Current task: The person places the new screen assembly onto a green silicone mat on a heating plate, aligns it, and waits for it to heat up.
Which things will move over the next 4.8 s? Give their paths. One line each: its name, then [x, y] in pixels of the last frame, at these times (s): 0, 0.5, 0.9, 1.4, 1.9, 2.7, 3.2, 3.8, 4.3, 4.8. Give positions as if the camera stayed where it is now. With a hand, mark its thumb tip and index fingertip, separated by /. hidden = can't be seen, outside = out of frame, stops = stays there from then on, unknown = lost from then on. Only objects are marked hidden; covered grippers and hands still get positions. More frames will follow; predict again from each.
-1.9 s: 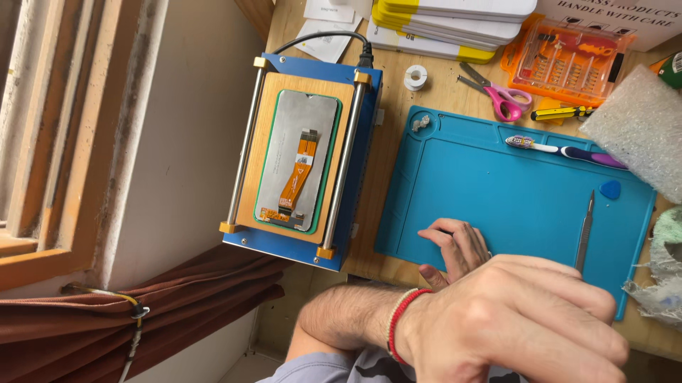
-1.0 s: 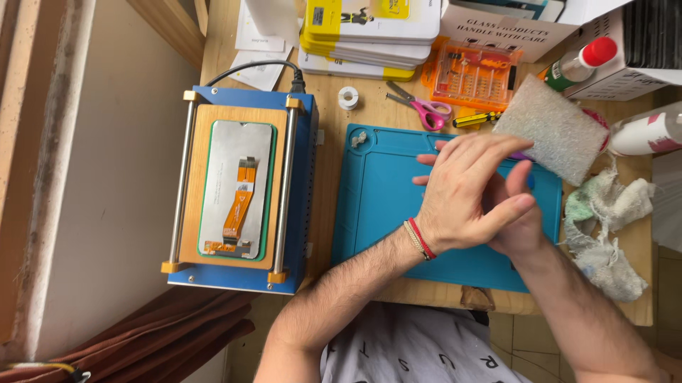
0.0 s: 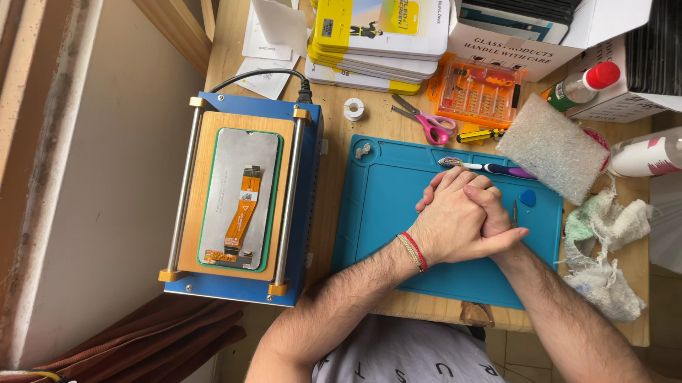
right hand: [514, 178]/[467, 159] [522, 191]/[475, 170] [519, 193]/[474, 174] [524, 186]/[480, 165] [525, 189]/[481, 168] [522, 193]/[480, 174] [520, 193]/[479, 175] [518, 195]/[478, 177] stops

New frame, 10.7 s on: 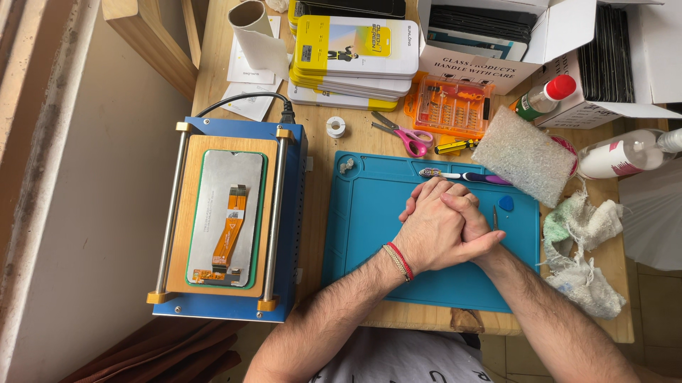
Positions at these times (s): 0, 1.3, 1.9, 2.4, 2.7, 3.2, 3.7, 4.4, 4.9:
right hand: [482, 213]/[454, 208] [478, 215]/[453, 213] [477, 216]/[452, 215] [476, 217]/[452, 217] [476, 218]/[452, 218] [474, 219]/[452, 220] [474, 221]/[452, 222] stops

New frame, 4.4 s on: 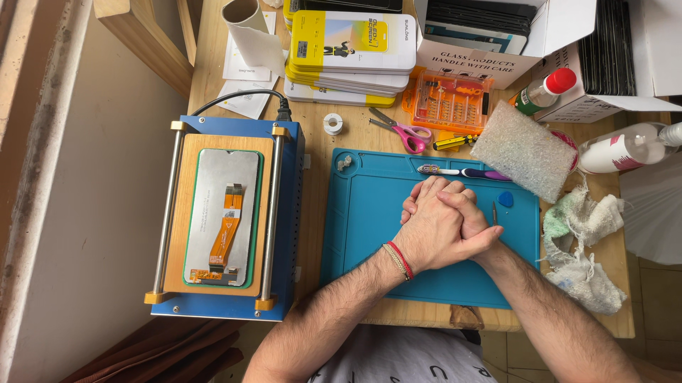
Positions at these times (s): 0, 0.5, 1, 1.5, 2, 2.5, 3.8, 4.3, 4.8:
right hand: [472, 218]/[450, 221] [471, 219]/[450, 223] [469, 219]/[449, 225] [468, 221]/[448, 226] [468, 222]/[450, 229] [457, 201]/[436, 212] unknown

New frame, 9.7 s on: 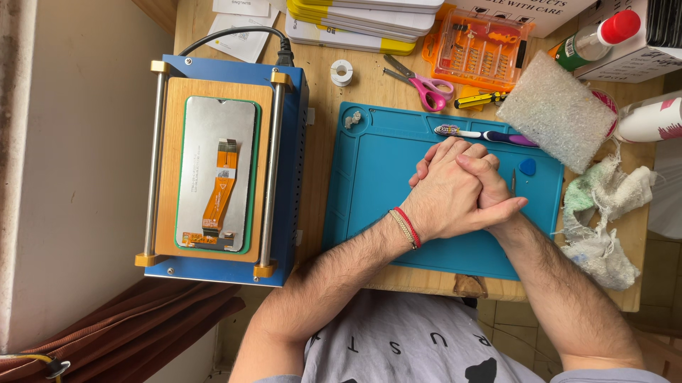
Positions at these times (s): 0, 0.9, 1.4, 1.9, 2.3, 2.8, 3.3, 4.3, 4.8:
left hand: [519, 212]/[490, 186] [527, 214]/[497, 188] [529, 213]/[500, 186] [533, 239]/[511, 200] [534, 228]/[507, 194] [503, 287]/[483, 217] [283, 342]/[216, 232] [279, 213]/[230, 136] [276, 189]/[231, 115]
right hand: [484, 228]/[449, 231] [502, 174]/[448, 182] [509, 171]/[447, 178] [526, 167]/[464, 175] [523, 168]/[450, 179] [501, 179]/[429, 196] [480, 162]/[433, 184] stops

